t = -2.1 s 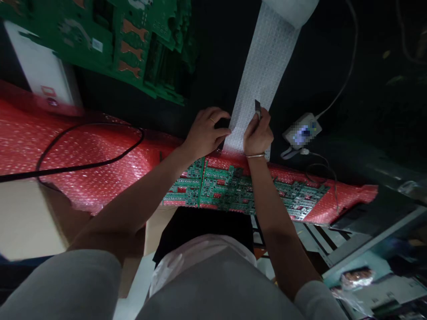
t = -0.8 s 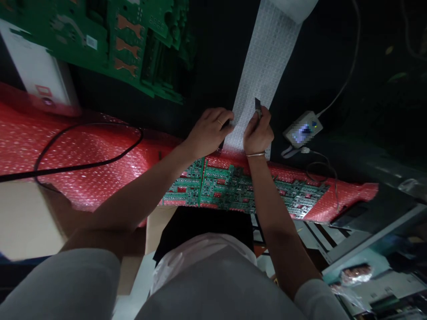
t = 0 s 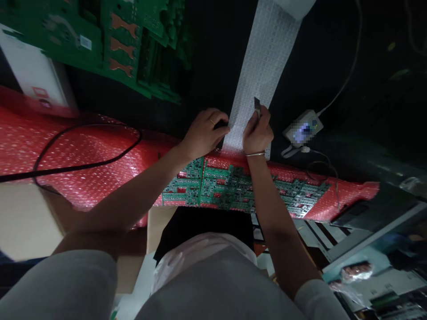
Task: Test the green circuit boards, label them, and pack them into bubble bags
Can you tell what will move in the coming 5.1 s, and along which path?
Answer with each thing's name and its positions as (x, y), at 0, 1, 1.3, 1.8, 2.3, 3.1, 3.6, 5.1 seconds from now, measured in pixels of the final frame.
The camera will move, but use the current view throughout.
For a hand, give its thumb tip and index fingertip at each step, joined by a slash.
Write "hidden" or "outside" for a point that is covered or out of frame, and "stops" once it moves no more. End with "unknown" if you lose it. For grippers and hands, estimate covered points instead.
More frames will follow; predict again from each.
white label roll with unrolled strip: (266, 55) (266, 58) (266, 58) (265, 59) (264, 60) (257, 78) stops
utility knife blade: (257, 106) (257, 106) (257, 106) (257, 106) (256, 106) (260, 140) (278, 176) (289, 219)
left hand: (227, 132)/(229, 131) (229, 134)/(231, 132) (228, 131)/(229, 132) (228, 132)/(230, 132) (231, 134)/(237, 136) (226, 140)/(227, 143) (257, 173)/(257, 177) (268, 221)/(275, 209)
right hand: (255, 115)/(257, 107) (255, 115)/(256, 106) (255, 115)/(256, 106) (255, 115)/(256, 105) (254, 113)/(256, 106) (245, 140)/(247, 140) (263, 179)/(260, 176) (288, 217)/(281, 213)

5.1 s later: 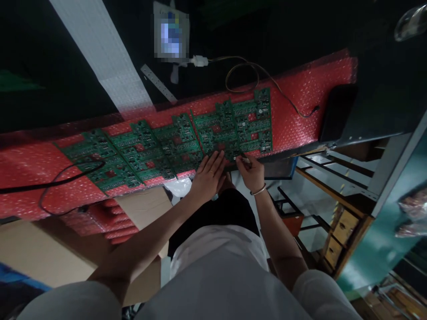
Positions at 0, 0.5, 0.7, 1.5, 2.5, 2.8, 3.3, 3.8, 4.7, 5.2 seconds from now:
white label roll with unrolled strip: (99, 44) (99, 44) (99, 44) (99, 44) (99, 44) (99, 44) (91, 13) (90, 27) (104, 52) (85, 45)
utility knife blade: (246, 161) (242, 161) (241, 162) (242, 159) (250, 158) (219, 128) (176, 79) (154, 89) (127, 37) (131, 74)
short metal ruler: (159, 84) (159, 84) (159, 84) (159, 84) (159, 84) (159, 84) (155, 86) (120, 78) (110, 77) (98, 77)
left hand: (224, 175)/(229, 159) (224, 174)/(228, 160) (224, 174)/(227, 159) (226, 176)/(228, 174) (227, 179)/(231, 173) (204, 169)/(205, 169) outside outside (69, 24)/outside (44, 66)/(14, 39)
right hand: (237, 158)/(237, 160) (235, 159)/(234, 160) (234, 160)/(234, 161) (233, 160)/(237, 163) (238, 155)/(242, 159) (199, 124)/(210, 136) (157, 101)/(161, 98) (129, 86)/(134, 90) (103, 35)/(101, 29) (123, 77)/(119, 74)

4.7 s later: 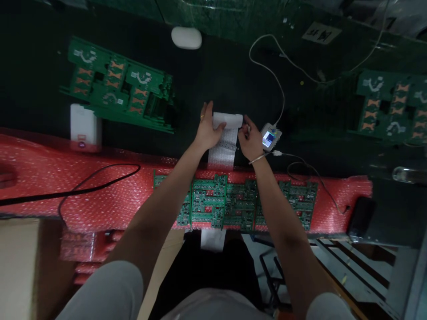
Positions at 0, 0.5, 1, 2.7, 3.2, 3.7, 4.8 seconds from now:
utility knife blade: (246, 130) (231, 142) (260, 105) (256, 122) stops
left hand: (227, 121)/(215, 101) (210, 138)/(205, 123) (202, 208)/(202, 196) unknown
right hand: (241, 130)/(239, 126) (231, 146)/(230, 144) (258, 109)/(257, 108) unknown

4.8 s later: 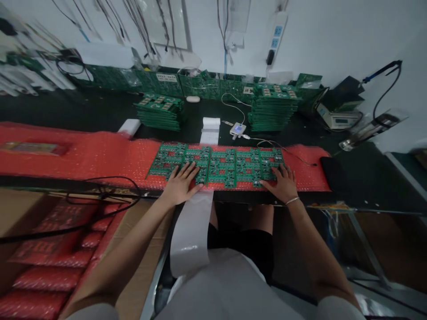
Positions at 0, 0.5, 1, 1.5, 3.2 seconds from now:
white label roll with unrolled strip: (211, 128) (211, 130) (211, 129) (217, 128) (221, 134)
short metal ruler: (210, 131) (210, 131) (210, 131) (210, 131) (218, 141)
left hand: (202, 184)/(199, 168) (196, 235)/(197, 229) (206, 214)/(208, 199) (215, 212)/(213, 195) (223, 222)/(220, 204)
right hand: (261, 182)/(272, 168) (253, 218)/(251, 209) (216, 167)/(217, 169) (208, 141)/(216, 143) (221, 142)/(220, 143)

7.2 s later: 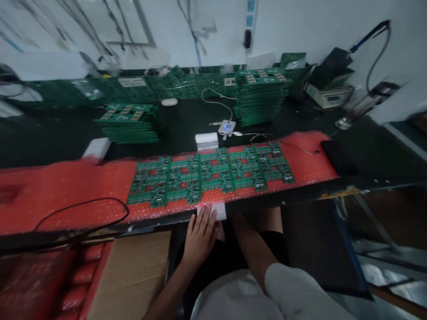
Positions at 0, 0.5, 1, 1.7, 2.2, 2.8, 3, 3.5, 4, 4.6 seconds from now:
programmer test cable with connector: (267, 136) (269, 136) (267, 134) (260, 134) (258, 134) (258, 134) (258, 134) (258, 135) (268, 136) (268, 136)
left hand: (215, 226)/(216, 211) (226, 225)/(226, 211) (260, 203)/(256, 187) (286, 184)/(278, 165) (286, 185)/(278, 166) unknown

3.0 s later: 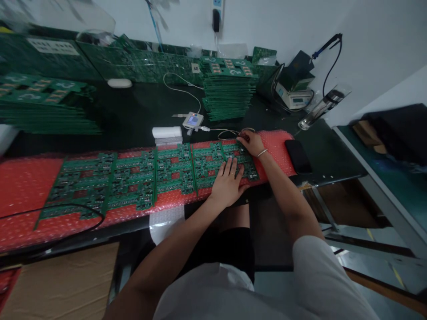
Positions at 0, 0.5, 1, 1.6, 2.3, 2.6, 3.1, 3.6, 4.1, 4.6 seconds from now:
programmer test cable with connector: (229, 132) (229, 132) (238, 134) (239, 136) (239, 135) (239, 135) (238, 135) (231, 129) (232, 132) (231, 133)
right hand: (237, 138)/(238, 137) (238, 136)/(240, 138) (256, 148)/(257, 153) (249, 162)/(252, 165) (246, 162)/(249, 163) (246, 162)/(249, 163) (246, 162)/(250, 163) (240, 162)/(236, 162) (237, 163)/(234, 163) (237, 163)/(234, 159)

